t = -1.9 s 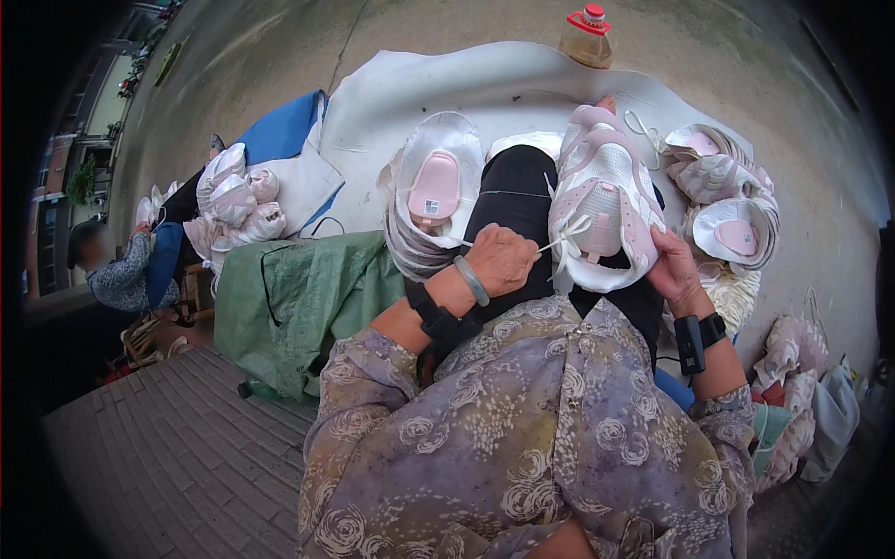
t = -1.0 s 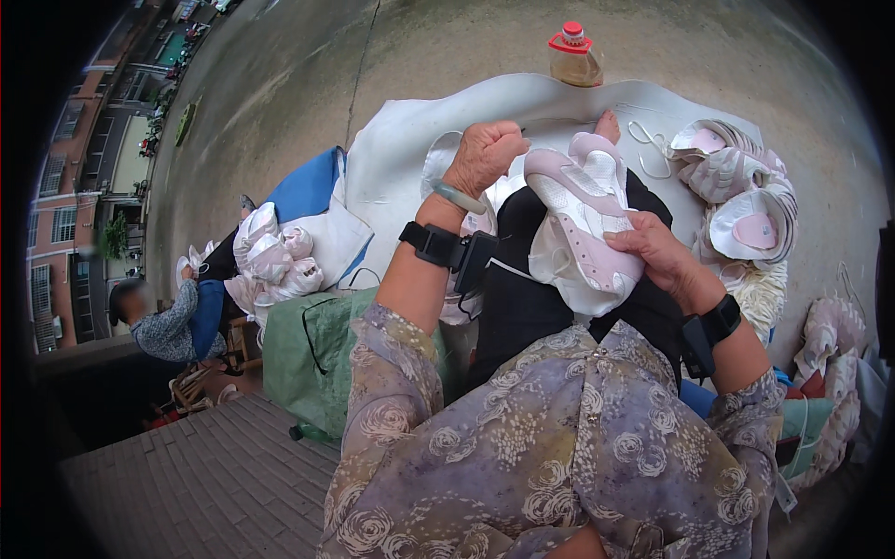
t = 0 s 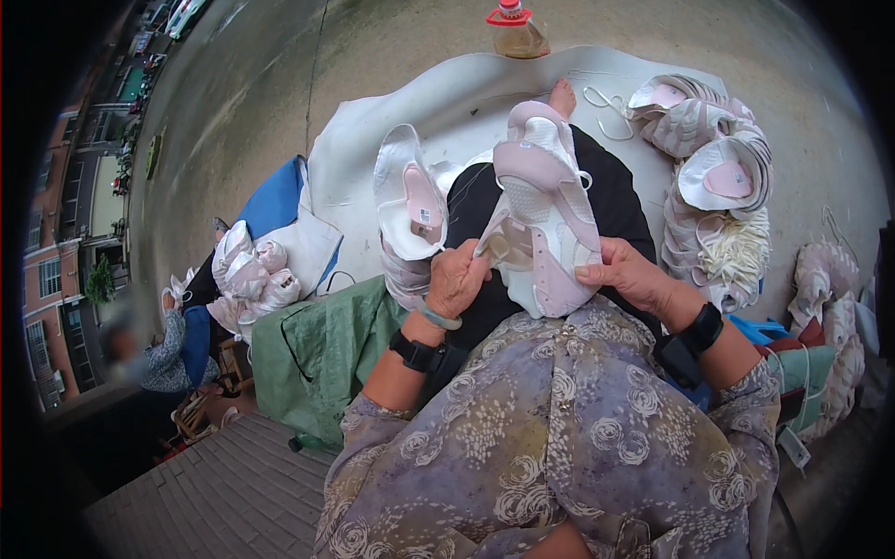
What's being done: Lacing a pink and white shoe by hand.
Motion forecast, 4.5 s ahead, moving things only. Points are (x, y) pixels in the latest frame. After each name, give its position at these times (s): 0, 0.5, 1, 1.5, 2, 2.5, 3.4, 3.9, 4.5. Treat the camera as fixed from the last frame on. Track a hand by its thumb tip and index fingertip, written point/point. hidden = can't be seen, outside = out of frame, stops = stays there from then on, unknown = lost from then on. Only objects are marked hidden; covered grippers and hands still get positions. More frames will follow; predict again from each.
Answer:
pink and white shoe upper: (541, 212) (549, 201) (546, 207) (547, 191) (539, 180) (549, 186) stops
white shoelace: hidden hidden hidden hidden hidden hidden (708, 234) (707, 222) (625, 224)
knotted white tie cord: (515, 239) (516, 240) (524, 258) (520, 238) stops
left hand: (485, 251)/(489, 251) (498, 237)/(482, 248) (511, 244)/(494, 251) (523, 217)/(508, 230) (534, 200)/(514, 213) (539, 178)/(519, 165) (473, 163)/(470, 163) (523, 168)/(524, 160) (533, 243)/(530, 251)
right hand: (578, 271)/(558, 254) (584, 221)/(570, 213) (584, 224)/(579, 229) (582, 203)/(597, 187) (562, 205)/(570, 173) (565, 228)/(572, 185) (698, 253)/(699, 250) (682, 234)/(685, 236) (720, 215)/(720, 220)

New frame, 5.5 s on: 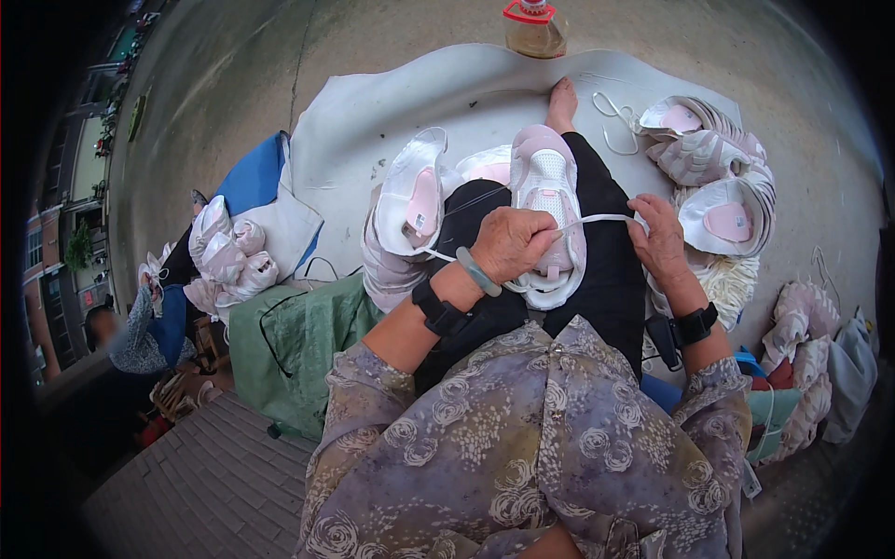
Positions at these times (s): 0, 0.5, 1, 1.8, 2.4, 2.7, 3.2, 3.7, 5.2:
white shoelace: (587, 219) (565, 198) (555, 196) (554, 195) (552, 195) (550, 195) (552, 195) (549, 191) (556, 197)
left hand: (553, 234)/(547, 233) (552, 207)/(548, 195) (547, 201)/(541, 190) (546, 199)/(540, 189) (546, 198)/(539, 188) (547, 198)/(539, 188) (540, 206)/(534, 192) (539, 204)/(536, 193) (519, 213)/(528, 192)
right hand: (631, 219)/(631, 204) (583, 210)/(579, 209) (578, 204)/(575, 202) (572, 201)/(572, 198) (572, 204)/(569, 197) (568, 204)/(565, 197) (570, 197)/(572, 192) (556, 198)/(561, 195) (605, 207)/(603, 193)

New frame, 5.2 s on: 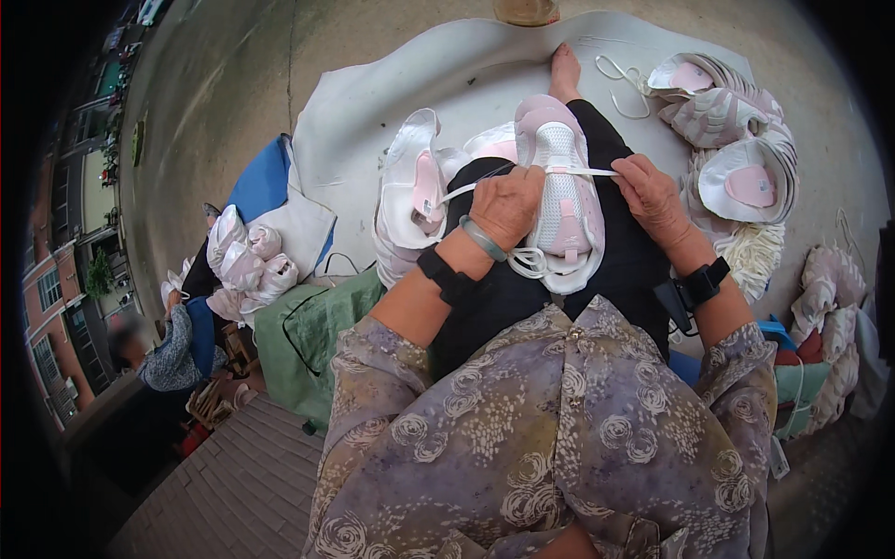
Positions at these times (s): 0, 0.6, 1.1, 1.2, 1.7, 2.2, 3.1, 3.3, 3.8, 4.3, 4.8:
white shoelace: (566, 170) (556, 173) (550, 216) (550, 228) (550, 225) (560, 167) stops
left hand: (528, 191)/(535, 168) (240, 180)/(239, 173) (127, 217)/(123, 207) (109, 231)/(104, 221) (93, 246)/(91, 242) (480, 187)/(477, 205) (530, 189)/(528, 199) (528, 194)/(523, 201) (526, 179)/(514, 182) (530, 177)/(518, 178) (535, 172)/(526, 170)
right hand: (621, 178)/(617, 163) (806, 219)/(807, 208) unknown

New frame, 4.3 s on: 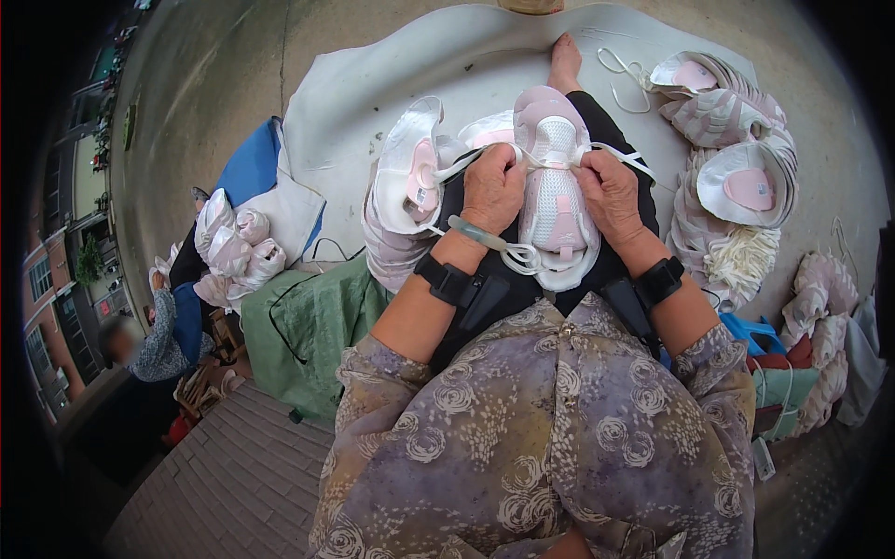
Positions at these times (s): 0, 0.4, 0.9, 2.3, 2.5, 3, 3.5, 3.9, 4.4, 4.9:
white shoelace: (552, 165) (555, 163) (563, 164) (545, 154) (557, 162) (568, 156) (557, 162) (552, 168) (554, 163) (572, 169)
left hand: (524, 167)/(512, 168) (530, 162)/(521, 160) (543, 160)/(538, 156) (534, 177)/(535, 171) (534, 172)/(536, 153) (528, 174)/(515, 149) (518, 152)/(516, 146) (513, 130)/(518, 120) (528, 147)/(524, 136) (556, 168)/(528, 122)
right hand: (578, 169)/(583, 165) (580, 174)/(592, 172) (583, 172)/(592, 171) (543, 178)/(548, 176) (563, 191)/(566, 191) (709, 302)/(716, 299) (607, 206)/(612, 183) (614, 231)/(619, 229) (668, 289)/(674, 282) (565, 206)/(585, 147)

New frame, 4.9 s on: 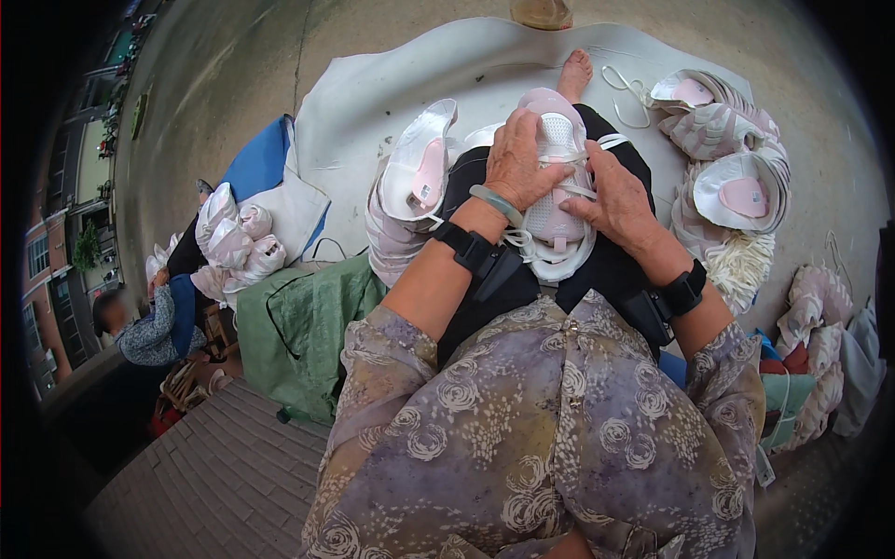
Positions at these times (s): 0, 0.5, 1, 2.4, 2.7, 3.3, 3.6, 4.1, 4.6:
left hand: (561, 168)/(537, 124) (565, 172)/(550, 123) (573, 176)/(567, 173) (534, 206)/(523, 205) (485, 238)/(472, 244) (508, 186)/(480, 187) (499, 201)/(481, 199) (435, 208)/(436, 207) (449, 225)/(463, 214)
right hand: (569, 203)/(588, 148) (595, 190)/(585, 161) (591, 189)/(590, 163) (604, 142)/(592, 147) (612, 198)/(606, 194) (657, 203)/(659, 200) (639, 220)/(641, 213) (609, 240)/(609, 243) (613, 236)/(612, 247)

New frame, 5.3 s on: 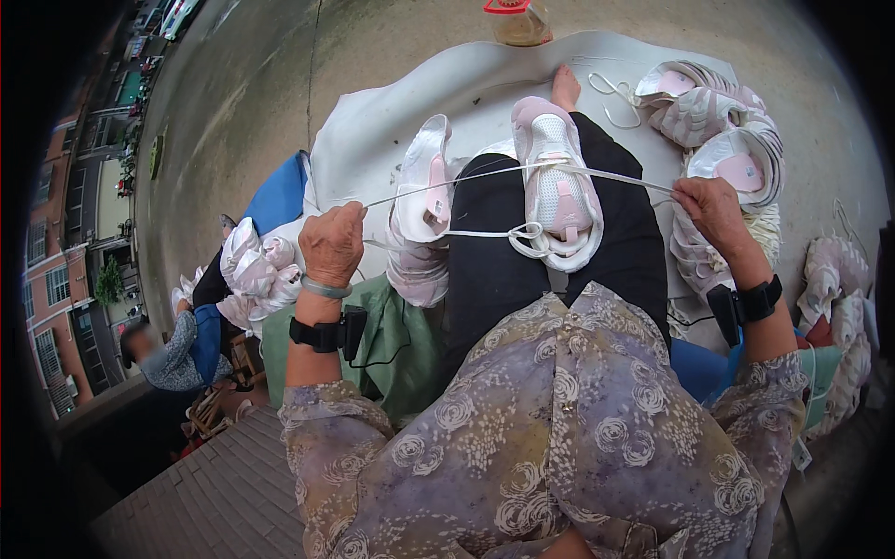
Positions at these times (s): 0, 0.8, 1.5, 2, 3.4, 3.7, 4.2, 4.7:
left hand: (362, 210)/(357, 211) (272, 287)/(269, 290) (503, 220)/(499, 230) (520, 151)/(524, 163) (530, 173)/(525, 180) (538, 179)/(523, 167) (531, 187)/(530, 175) (532, 183)/(532, 173)
right hand: (679, 194)/(684, 193) (870, 258)/(872, 245) (610, 210)/(611, 216) (591, 160)/(591, 165) (586, 186)/(593, 185) (596, 182)/(600, 183) (542, 184)/(544, 177) (634, 206)/(638, 208)

